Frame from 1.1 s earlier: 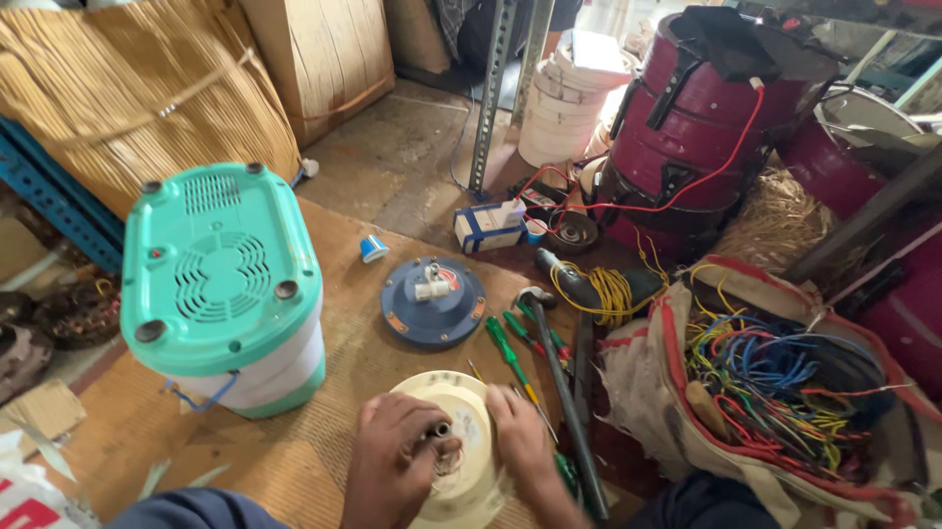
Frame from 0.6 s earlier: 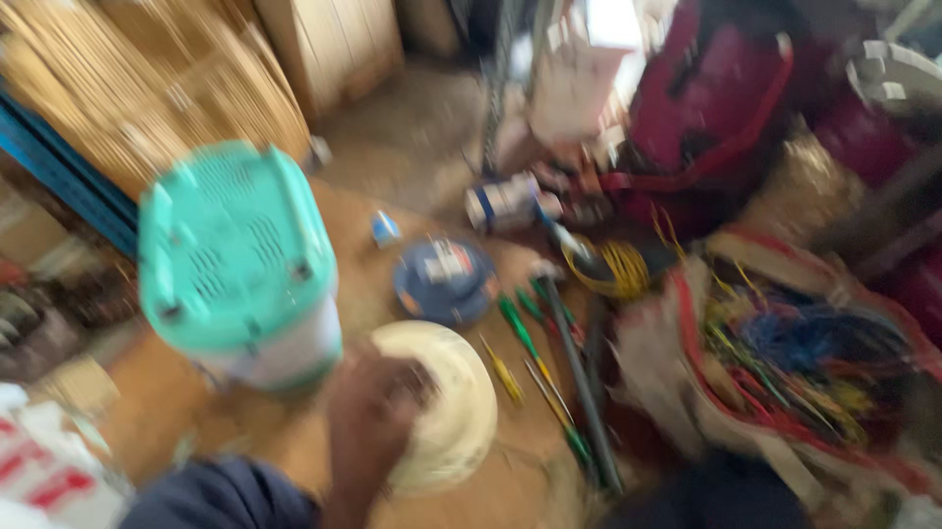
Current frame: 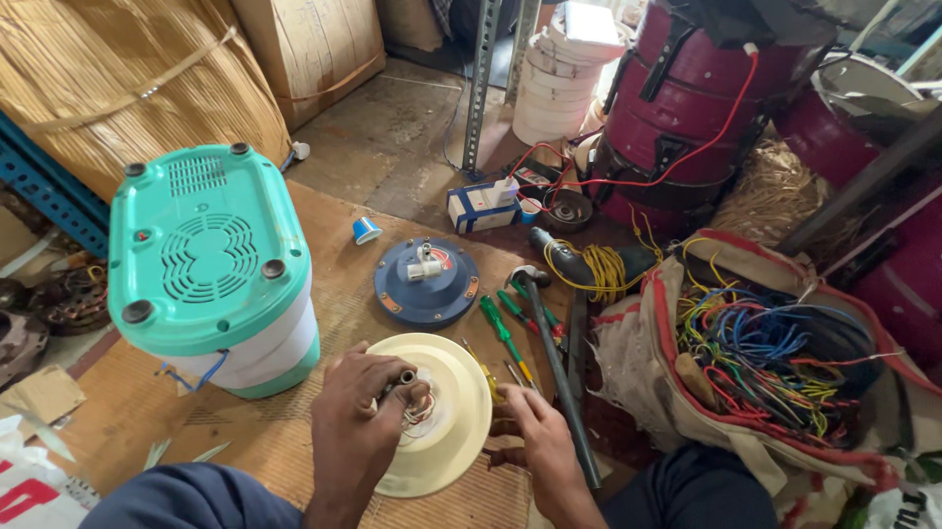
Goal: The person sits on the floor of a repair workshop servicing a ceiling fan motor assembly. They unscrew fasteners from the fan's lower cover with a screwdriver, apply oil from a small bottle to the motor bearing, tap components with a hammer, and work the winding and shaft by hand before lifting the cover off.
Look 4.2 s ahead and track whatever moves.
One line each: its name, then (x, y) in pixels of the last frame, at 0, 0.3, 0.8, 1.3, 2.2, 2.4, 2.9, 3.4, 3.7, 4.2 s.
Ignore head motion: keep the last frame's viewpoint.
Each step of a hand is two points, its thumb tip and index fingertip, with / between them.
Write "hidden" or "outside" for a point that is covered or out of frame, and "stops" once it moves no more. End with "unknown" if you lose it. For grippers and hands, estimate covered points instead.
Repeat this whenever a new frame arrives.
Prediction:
left hand: (415, 386)/(406, 372) (418, 402)/(412, 387) (421, 413)/(416, 398) (405, 411)/(407, 393) (400, 413)/(397, 413) (408, 420)/(403, 422) (410, 412)/(396, 418) (402, 419)/(395, 423) (396, 393)/(381, 388) (405, 416)/(407, 393)
right hand: (514, 396)/(494, 396) (505, 382)/(484, 372) (451, 465)/(464, 430) (461, 430)/(481, 399) (458, 433)/(472, 400) (459, 438)/(472, 403) (455, 433)/(471, 399) stops

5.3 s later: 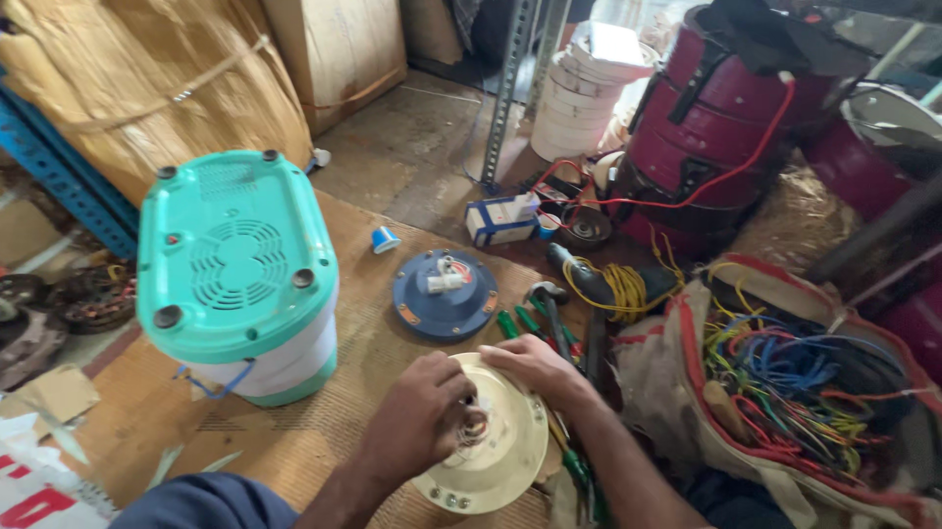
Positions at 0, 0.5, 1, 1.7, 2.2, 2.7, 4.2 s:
cream ceiling fan motor assembly: (474, 432) (440, 422) (456, 433) (458, 437) (467, 435) (464, 445) (496, 450)
left hand: (471, 420)/(466, 400) (447, 401)/(437, 385) (456, 412)/(450, 395) (462, 419)/(454, 402) (474, 424)/(462, 407) (391, 370)/(402, 372) (471, 452)/(479, 401)
right hand: (494, 356)/(491, 374) (560, 471)/(547, 471) (546, 391)/(504, 397) (548, 393)/(495, 403) (539, 404)/(503, 387) (538, 427)/(512, 410) (567, 428)/(533, 410)

